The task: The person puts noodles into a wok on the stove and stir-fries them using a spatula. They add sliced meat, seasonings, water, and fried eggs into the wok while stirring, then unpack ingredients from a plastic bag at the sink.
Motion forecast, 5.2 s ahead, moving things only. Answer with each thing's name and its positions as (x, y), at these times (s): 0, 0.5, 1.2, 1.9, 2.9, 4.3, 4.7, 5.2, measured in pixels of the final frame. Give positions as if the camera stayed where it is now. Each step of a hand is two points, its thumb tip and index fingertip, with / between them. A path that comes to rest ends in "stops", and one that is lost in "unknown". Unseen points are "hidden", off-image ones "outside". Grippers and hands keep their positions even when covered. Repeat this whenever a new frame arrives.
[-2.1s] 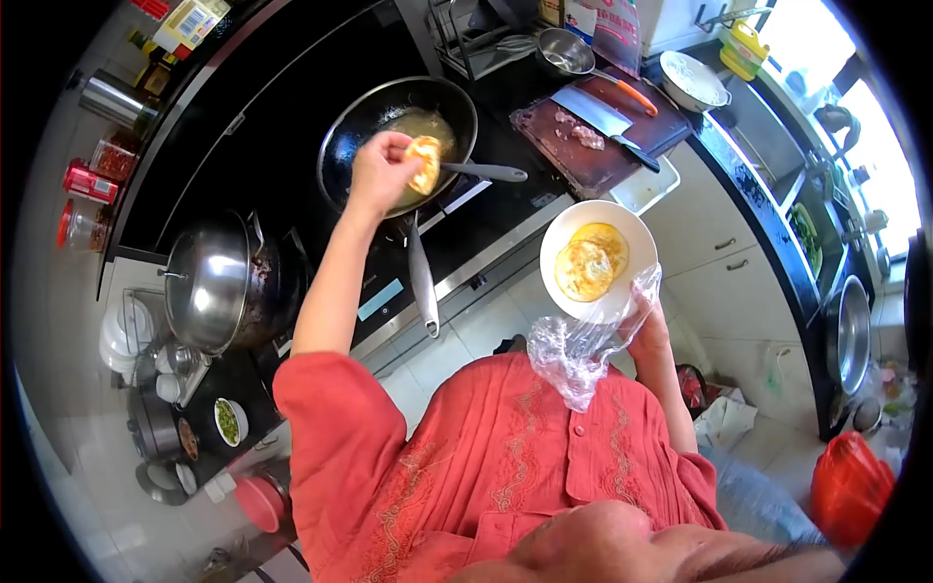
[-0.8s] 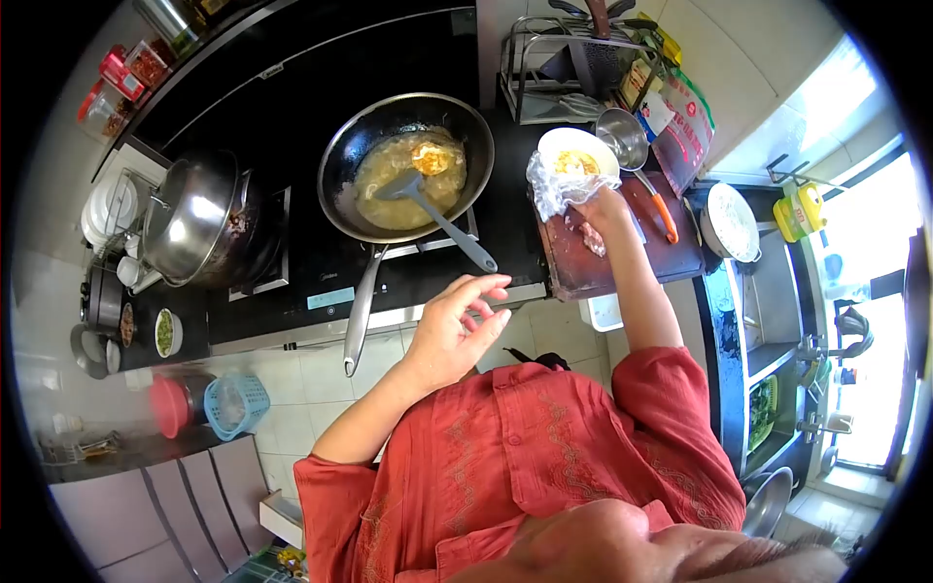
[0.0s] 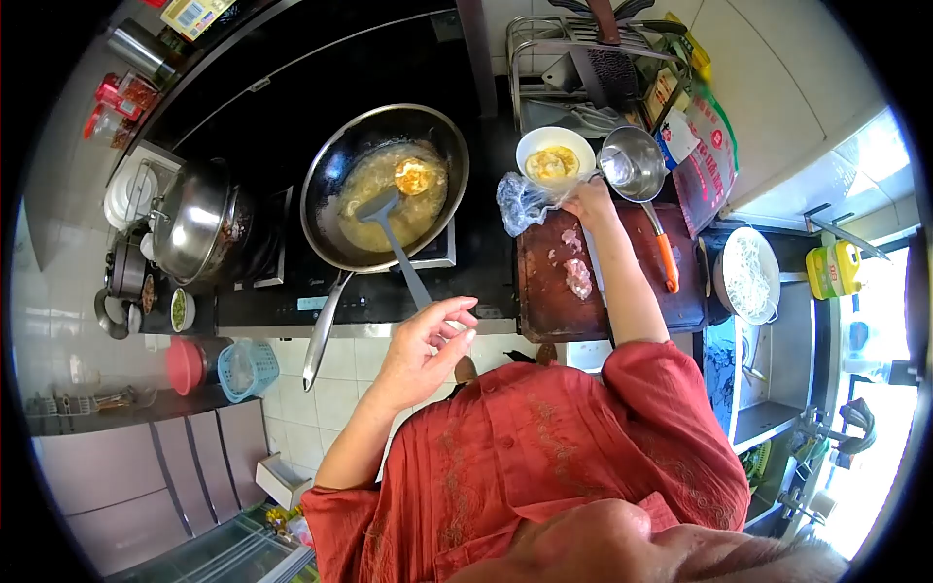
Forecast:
clear plastic wrap: (525, 201) (578, 103) (569, 102) (569, 112) (569, 112) (569, 112) (569, 112) hidden
grey spatula: (397, 245) (397, 245) (397, 245) (397, 245) (414, 188) (403, 229) (409, 245) (409, 245)
left hand: (465, 339)/(470, 305) (363, 368)/(365, 336) (320, 355)/(312, 330) (312, 337)/(299, 315) (323, 330)/(339, 333) (314, 321)/(348, 325) (349, 324)/(368, 330) (530, 400)/(524, 408)
right hand: (571, 179)/(573, 172) (594, 92)/(600, 91) (583, 110)/(585, 103) (521, 138)/(526, 125) (442, 209)/(438, 199) (417, 288)/(421, 272) (430, 324)/(448, 313) (581, 408)/(589, 403)

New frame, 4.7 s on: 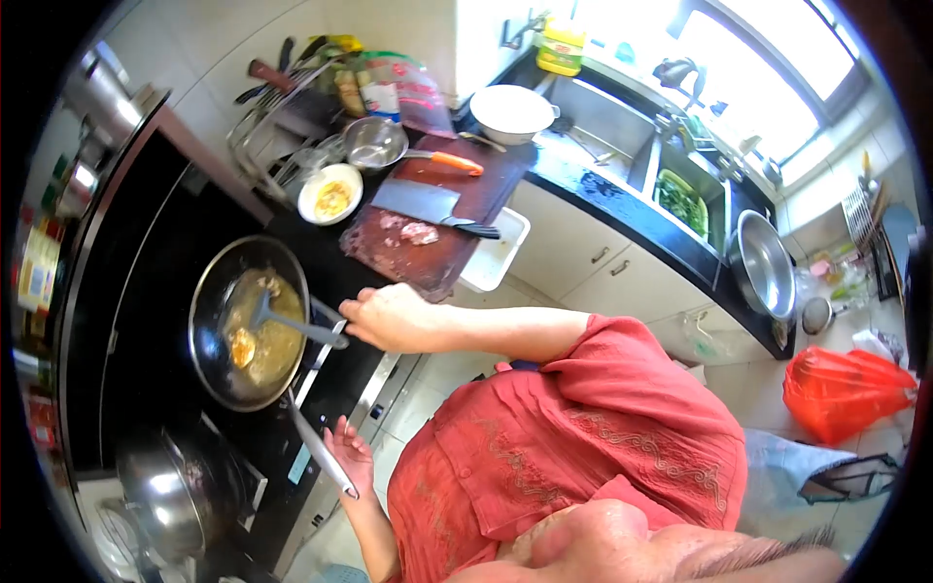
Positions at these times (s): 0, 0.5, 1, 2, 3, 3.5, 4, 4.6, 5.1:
large steel basin: (764, 264) (764, 264) (764, 264) (767, 259) (764, 237) stops
clear plastic bag of ingredients: hidden (797, 303) (797, 303) (797, 303) (778, 309) (784, 302) (786, 297) (782, 303) (780, 293)
left hand: (325, 430)/(341, 419) (476, 313)/(480, 323) (583, 222)/(583, 240) (714, 242)/(710, 255) (773, 288)/(779, 279) (774, 304)/(777, 306) (773, 314)/(778, 316) (783, 305)/(786, 306) (781, 283)/(783, 282)
right hand: (353, 334)/(356, 317) (501, 269)/(505, 264) (615, 223)/(616, 226) (775, 302)/(769, 298) (778, 333)/(776, 330) (781, 329)/(781, 323) (791, 321)/(800, 327) (801, 323)/(799, 318) (789, 314)/(785, 311)

